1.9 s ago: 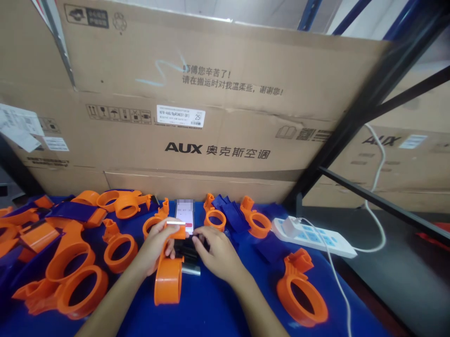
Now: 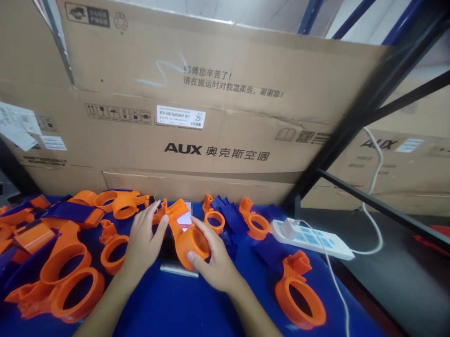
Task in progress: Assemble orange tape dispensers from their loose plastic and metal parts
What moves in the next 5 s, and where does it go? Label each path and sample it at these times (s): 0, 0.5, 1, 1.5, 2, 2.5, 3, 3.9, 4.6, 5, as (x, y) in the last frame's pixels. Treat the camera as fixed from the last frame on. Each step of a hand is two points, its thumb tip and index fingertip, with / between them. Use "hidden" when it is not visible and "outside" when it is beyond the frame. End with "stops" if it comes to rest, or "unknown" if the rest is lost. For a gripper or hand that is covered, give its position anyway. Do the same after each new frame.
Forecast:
orange tape dispenser body: (188, 239) (204, 228) (197, 233) (167, 282) (133, 299) (136, 277) (134, 268) (132, 250) stops
orange tape dispenser body: (129, 205) (129, 205) (129, 205) (129, 205) (123, 204) (119, 194) (158, 241) (180, 267) (175, 268) (165, 269)
dark blue plastic flap: (151, 204) (151, 204) (151, 204) (151, 204) (151, 204) (139, 196) (185, 236) (180, 240) (179, 242) (178, 238)
black plastic blade guard: hidden hidden hidden hidden hidden hidden hidden (180, 220) (178, 220) (171, 216)
left hand: (163, 217)/(161, 202) (163, 228)/(162, 218) (163, 226)/(160, 207) (119, 231)/(113, 212) (129, 206)/(128, 195) (120, 191)/(116, 184) (158, 233)/(147, 229) (182, 223)/(183, 223) (181, 222)/(184, 216) (174, 218)/(176, 221)
right hand: (189, 252)/(192, 219) (207, 231)/(207, 213) (199, 234)/(200, 217) (168, 294)/(164, 256) outside/(133, 281) (140, 309)/(133, 306) (192, 239)/(202, 215) (185, 233)/(185, 246) (186, 233)/(185, 248) (185, 232)/(188, 249)

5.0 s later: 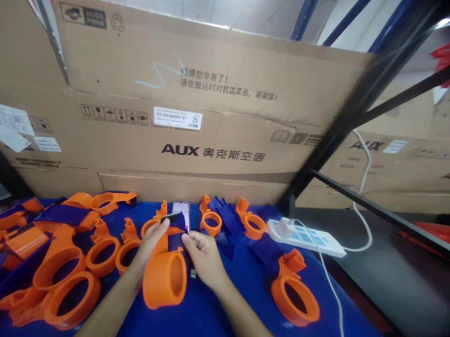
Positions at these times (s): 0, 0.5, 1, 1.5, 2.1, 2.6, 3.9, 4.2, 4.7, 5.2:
orange tape dispenser body: (165, 271) (150, 269) (174, 276) (176, 275) (182, 274) (181, 281) (169, 285) (179, 283) (183, 288) (178, 286)
dark blue plastic flap: (176, 240) (216, 219) (240, 220) hidden hidden hidden hidden hidden hidden hidden
small dark blue plastic clip: (181, 221) hidden hidden hidden (192, 233) (191, 235) (187, 234) (187, 233) (192, 238) (202, 238)
black plastic blade guard: (169, 218) (161, 213) (178, 225) (181, 227) (181, 231) (180, 233) hidden hidden (181, 236) (181, 235)
left hand: (173, 220)/(175, 222) (156, 214)/(163, 224) (180, 225)/(181, 233) (184, 228)/(184, 229) (188, 233)/(186, 229) (188, 232)/(183, 235) (185, 226)/(185, 239) (183, 226)/(183, 234) (190, 233)/(188, 238) (187, 230)/(184, 237)
right hand: (185, 233)/(187, 250) (221, 223)/(218, 213) (240, 216)/(242, 207) (228, 217)/(225, 211) (192, 243)/(190, 222) (194, 243)/(189, 222) (193, 245)/(187, 225) (190, 243)/(190, 223) (194, 245)/(190, 226) (202, 235)/(196, 241)

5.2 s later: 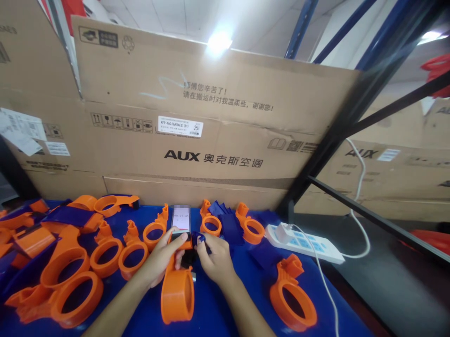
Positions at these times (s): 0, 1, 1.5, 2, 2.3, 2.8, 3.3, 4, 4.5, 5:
orange tape dispenser body: (177, 286) (176, 277) (179, 287) (150, 269) (153, 271) (170, 280) (172, 282) (151, 267) (169, 258) (185, 252)
thin metal cutter blade: hidden (172, 226) (179, 233) (153, 216) (155, 216) (177, 227) (191, 232) (182, 275) hidden hidden
small dark blue plastic clip: (201, 240) (216, 243) hidden hidden hidden hidden hidden hidden hidden hidden
black plastic blade guard: (181, 237) (175, 229) (187, 240) (197, 234) (188, 248) hidden hidden hidden hidden hidden
left hand: (187, 232)/(183, 239) (180, 227)/(178, 234) (184, 233)/(187, 241) (154, 219)/(154, 235) (155, 220)/(157, 235) (178, 232)/(179, 239) (180, 235)/(179, 240) (150, 218)/(149, 231) (151, 216)/(162, 231) (160, 220)/(176, 224)
right hand: (201, 237)/(195, 243) (211, 242)/(205, 238) (191, 244)/(191, 239) (201, 238)/(199, 234) (192, 249)/(191, 246) (196, 238)/(192, 234) (201, 233)/(202, 235) (194, 277)/(192, 272) (181, 278)/(181, 246) (185, 273)/(188, 238)

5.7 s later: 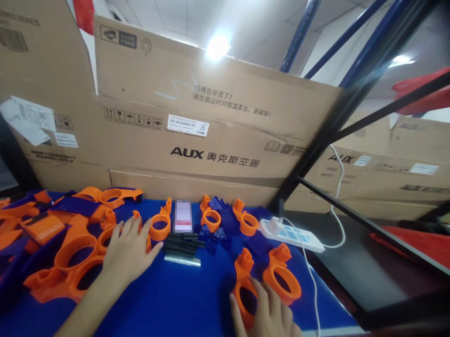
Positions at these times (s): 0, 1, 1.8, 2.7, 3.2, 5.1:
orange tape dispenser body: (138, 236) (181, 314) (141, 225) (140, 218) stops
orange tape dispenser body: (115, 197) (115, 197) (115, 197) (120, 196) (141, 201) (174, 256)
dark blue plastic flap: hidden hidden hidden hidden (157, 197) (178, 233)
black plastic blade guard: hidden hidden hidden hidden (162, 178) (182, 216)
left hand: (158, 239)/(151, 218) (176, 326)/(187, 303) (148, 231)/(156, 208) (124, 199)/(122, 193) (138, 191)/(134, 185) (178, 219)/(181, 216)

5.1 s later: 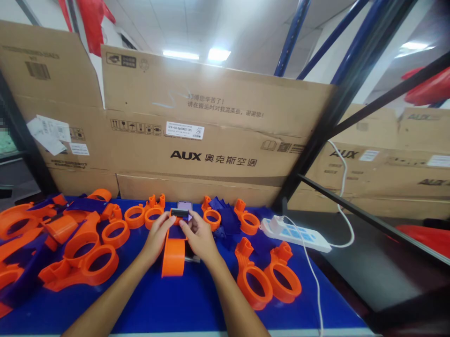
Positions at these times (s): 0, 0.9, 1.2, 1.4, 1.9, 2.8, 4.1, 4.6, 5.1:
orange tape dispenser body: (174, 251) (174, 257) (173, 257) (172, 256) (161, 263) (156, 256) (173, 264) (165, 266) (168, 269)
dark blue plastic flap: (176, 229) (175, 237) (175, 237) (175, 237) (176, 224) (235, 218) hidden hidden hidden
black plastic blade guard: (180, 213) (174, 220) (174, 220) (174, 219) (171, 216) hidden (175, 225) hidden hidden
left hand: (176, 216)/(180, 214) (176, 221)/(177, 221) (176, 220)/(178, 220) (175, 221)/(177, 220) (167, 217)/(176, 215) (162, 216)/(166, 221) (179, 224)/(179, 228) (177, 220)/(178, 231) unknown
right hand: (181, 221)/(183, 209) (181, 229)/(184, 241) (180, 228)/(183, 242) (181, 228)/(181, 242) (182, 226)/(180, 231) (233, 214)/(238, 207) (184, 233)/(182, 217) stops

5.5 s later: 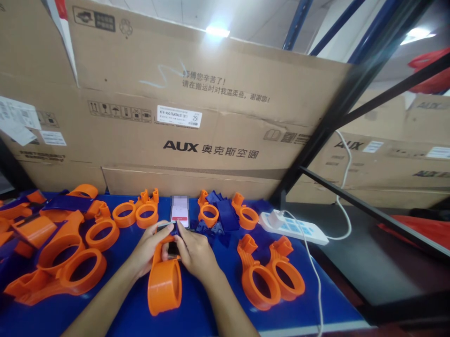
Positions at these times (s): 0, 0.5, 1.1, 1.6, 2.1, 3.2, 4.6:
orange tape dispenser body: (164, 278) (164, 277) (166, 276) (142, 261) (150, 267) (139, 264) (160, 235)
thin metal cutter blade: hidden (167, 224) (170, 224) (147, 213) (153, 215) (196, 218) hidden
small dark blue plastic clip: (175, 229) (218, 222) hidden hidden hidden hidden hidden
black plastic blade guard: hidden (169, 229) (173, 229) (200, 216) (173, 237) hidden hidden
left hand: (173, 225)/(171, 232) (176, 227)/(173, 232) (178, 228)/(177, 228) (150, 213)/(157, 211) (155, 218)/(162, 217) (146, 217)/(150, 213) (128, 208)/(145, 201)
right hand: (178, 237)/(173, 224) (214, 219)/(211, 220) (186, 233)/(181, 222) (198, 220)/(198, 216) (177, 243)/(177, 237) (202, 222)/(202, 226) (167, 258)/(173, 246)

